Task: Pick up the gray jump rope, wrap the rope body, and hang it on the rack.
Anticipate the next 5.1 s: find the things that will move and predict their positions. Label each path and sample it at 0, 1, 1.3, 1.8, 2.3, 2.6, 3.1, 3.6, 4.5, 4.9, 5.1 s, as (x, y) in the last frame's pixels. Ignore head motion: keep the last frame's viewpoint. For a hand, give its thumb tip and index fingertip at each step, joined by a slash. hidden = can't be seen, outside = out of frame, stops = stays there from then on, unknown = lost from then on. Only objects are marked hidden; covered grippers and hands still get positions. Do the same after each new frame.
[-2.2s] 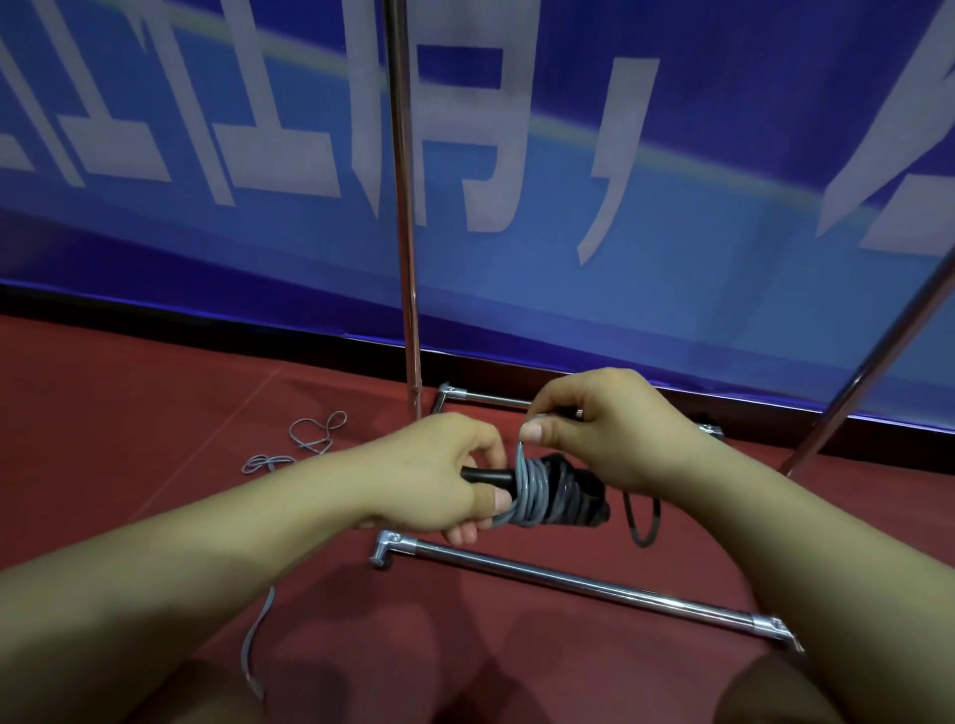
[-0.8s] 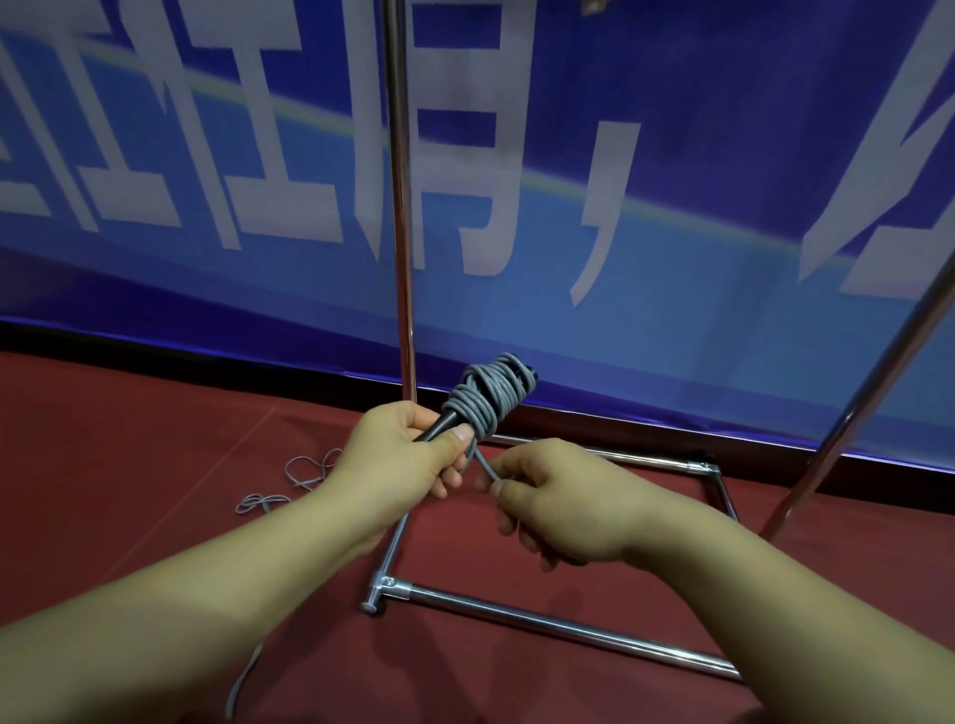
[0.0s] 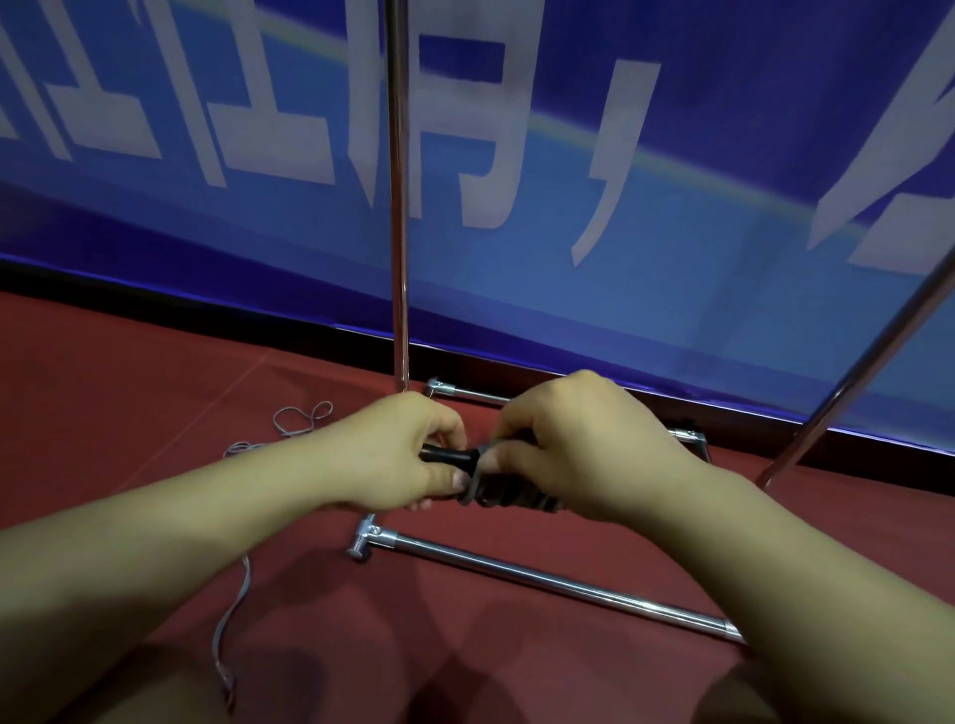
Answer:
gray jump rope with black handles: (489, 478) (550, 374) (529, 357) (458, 365) (449, 415) (458, 408) (472, 405) (464, 418) (466, 417) (483, 417) (492, 419)
left hand: (462, 477)/(459, 471) (518, 404)/(530, 408) (512, 337)/(538, 353) (442, 298)/(502, 340) (475, 326)/(493, 403) (505, 342)/(509, 396) (483, 354)/(508, 385) (488, 352)/(510, 384) (490, 356)/(504, 391) (505, 355)/(520, 382) (513, 360)/(520, 389)
right hand: (475, 450)/(502, 453) (581, 302)/(584, 344) (562, 293)/(566, 336) (486, 313)/(492, 370) (475, 375)/(494, 423) (499, 357)/(500, 407) (511, 380)/(523, 361) (502, 368)/(509, 335) (511, 335)/(513, 341) (524, 326)/(526, 345) (528, 325)/(536, 349)

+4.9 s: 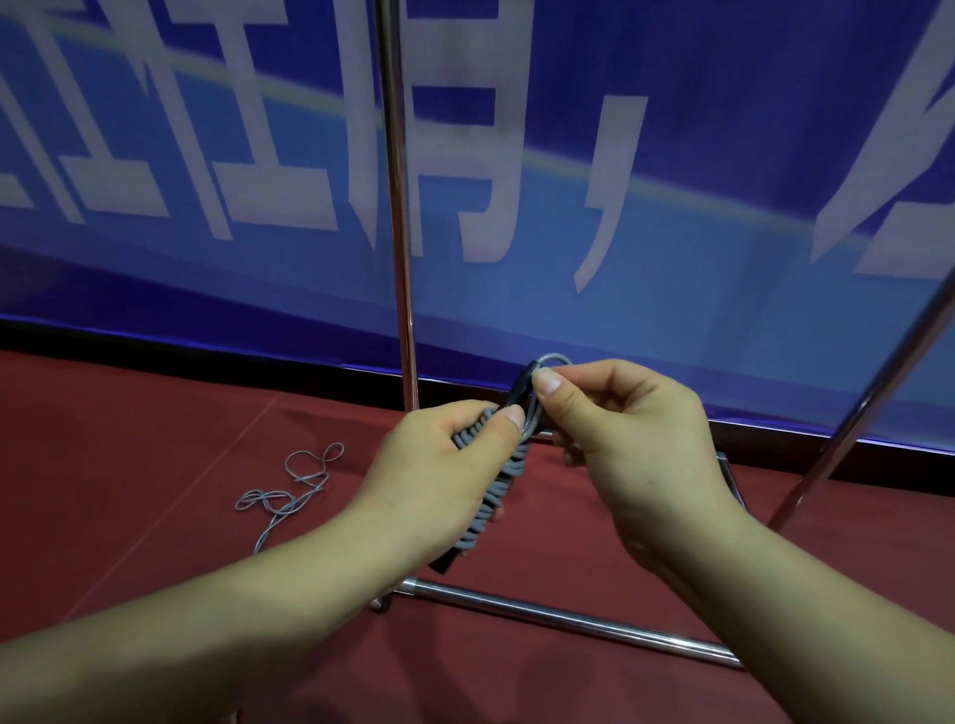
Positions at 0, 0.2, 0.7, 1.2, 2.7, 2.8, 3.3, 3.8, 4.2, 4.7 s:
gray jump rope with black handles: (503, 466) (512, 468) (505, 478) (493, 484) (501, 484) (501, 476) (505, 451) (612, 380) (849, 185) outside
left hand: (521, 401)/(538, 427) (529, 405)/(539, 434) (540, 419)/(536, 452) (521, 412)/(526, 463) (544, 404)/(538, 477) (536, 398)/(531, 469) (515, 362)/(551, 388) (629, 280)/(657, 331) (893, 10)/(892, 130) outside
right hand: (539, 371)/(542, 389) (542, 369)/(552, 392) (542, 368)/(561, 373) (550, 371)/(545, 392) (590, 369)/(599, 375) (585, 372)/(577, 382) (590, 356)/(529, 404) (681, 285)/(644, 317) outside/(885, 140) outside

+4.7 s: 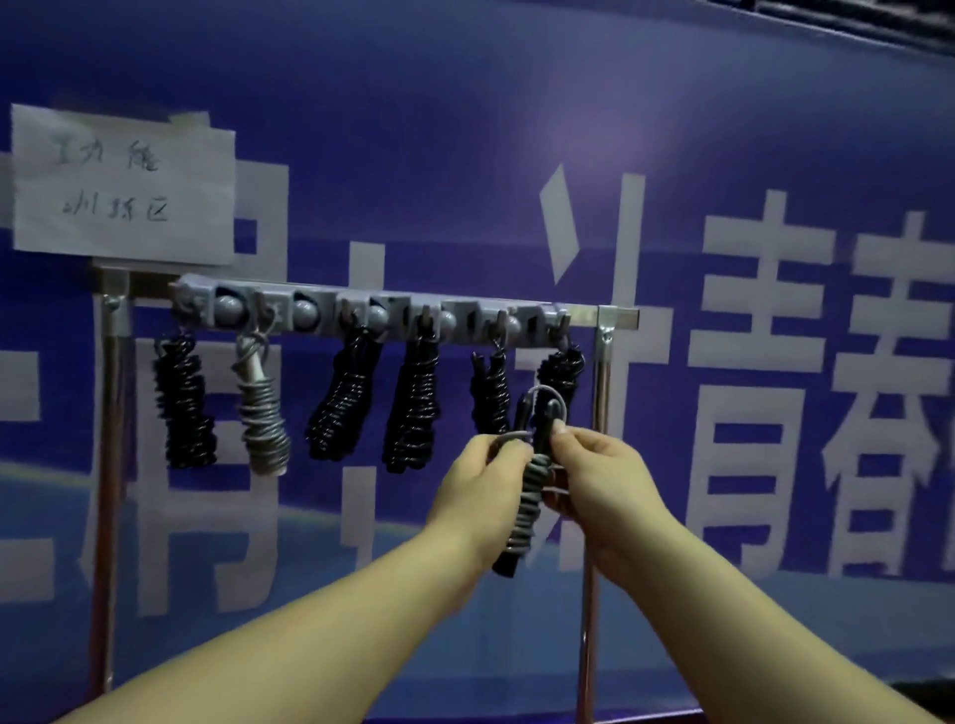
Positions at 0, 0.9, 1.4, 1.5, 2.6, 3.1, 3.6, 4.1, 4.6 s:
gray jump rope with black handles: (530, 478) (567, 401) (559, 396) (563, 398) hidden hidden hidden hidden hidden
left hand: (524, 439)/(534, 456) (564, 341)/(564, 382) (535, 390)/(543, 413) (533, 400)/(547, 426) outside unknown
right hand: (551, 420)/(523, 441) (578, 345)/(576, 364) (586, 371)/(575, 382) (592, 373)/(581, 384) outside outside outside outside outside

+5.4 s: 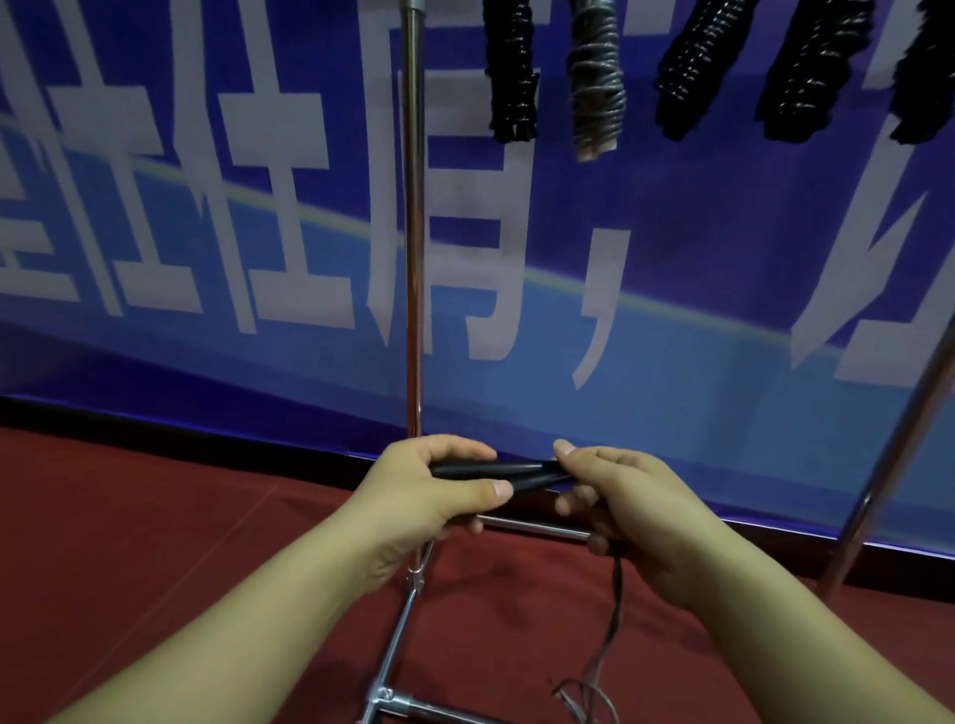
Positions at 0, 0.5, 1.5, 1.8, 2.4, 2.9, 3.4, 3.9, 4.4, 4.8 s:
gray jump rope with black handles: (515, 476) (482, 454) (415, 517) (505, 573) (512, 533) (522, 526) (426, 554) (430, 573) (422, 546) (432, 557)
left hand: (511, 490)/(498, 458) (501, 445)/(518, 463) (413, 498)/(415, 503) (508, 586)/(515, 586) (479, 493)/(508, 511) (516, 519)/(518, 566) (389, 490)/(394, 517) (393, 546)/(409, 548) (399, 533)/(410, 546) (404, 556)/(414, 570)
right hand: (551, 441)/(549, 477) (514, 461)/(496, 460) (585, 514)/(580, 513) (510, 474)/(498, 516) (537, 437)/(556, 489) (554, 418)/(565, 485) (556, 540)/(588, 574) (593, 585)/(582, 578) (569, 611)/(576, 578) (571, 555)/(601, 585)

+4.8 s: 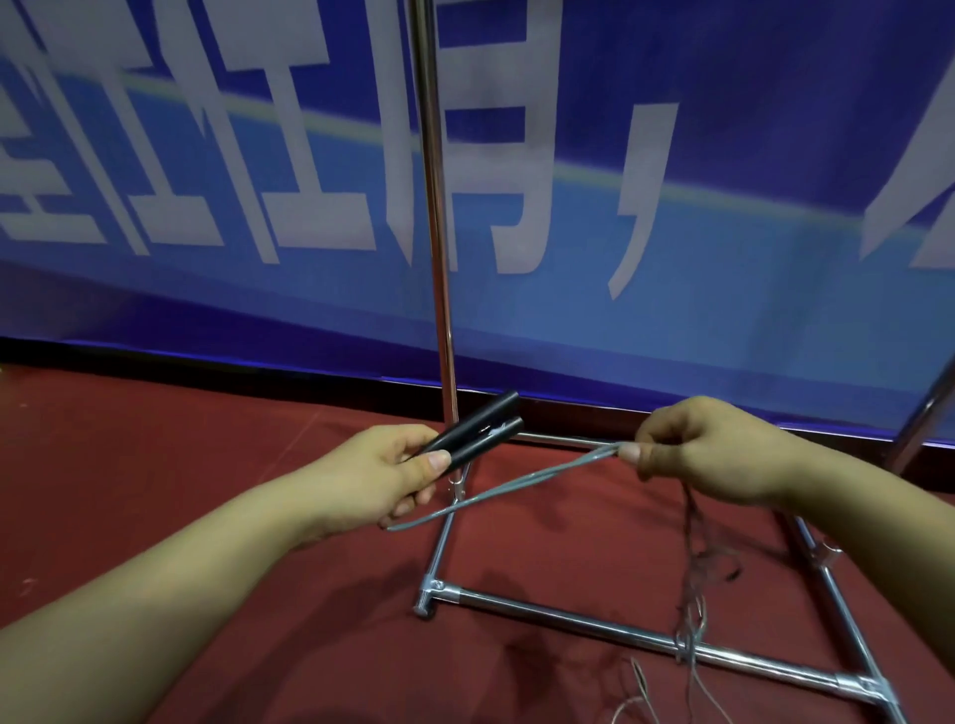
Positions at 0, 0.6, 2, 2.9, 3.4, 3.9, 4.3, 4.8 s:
gray jump rope with black handles: (475, 455) (517, 479) (545, 468) (466, 411) (450, 411) (461, 438) (482, 512) (537, 567)
left hand: (447, 456)/(458, 469) (489, 488)/(476, 527) (523, 494)/(512, 521) (440, 426)/(431, 461) (424, 423)/(404, 463) (437, 451)/(406, 487) (455, 521)/(444, 537) unknown
right hand: (616, 450)/(649, 477) (613, 378)/(633, 416) (621, 371)/(653, 414) (543, 474)/(554, 480) (554, 452)/(602, 480) (557, 450)/(579, 459) (545, 434)/(557, 430) (563, 426)/(566, 426)

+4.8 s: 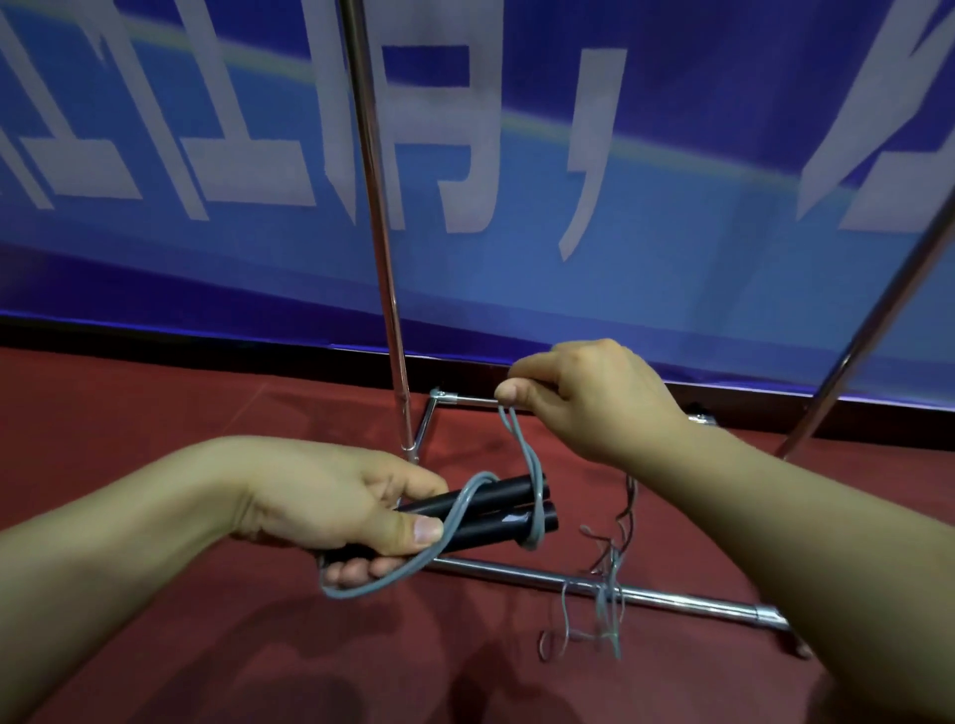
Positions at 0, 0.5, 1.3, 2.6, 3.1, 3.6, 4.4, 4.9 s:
gray jump rope with black handles: (470, 519) (489, 418) (411, 349) (475, 473) (482, 439) (521, 432) (447, 355) (443, 348)
right hand: (496, 378)/(503, 379) (535, 417)/(540, 407) (462, 385)/(461, 419) (497, 383)/(498, 396) (539, 354)/(542, 356) (524, 383)/(529, 379) (456, 342)/(488, 421) (487, 345)/(484, 412)

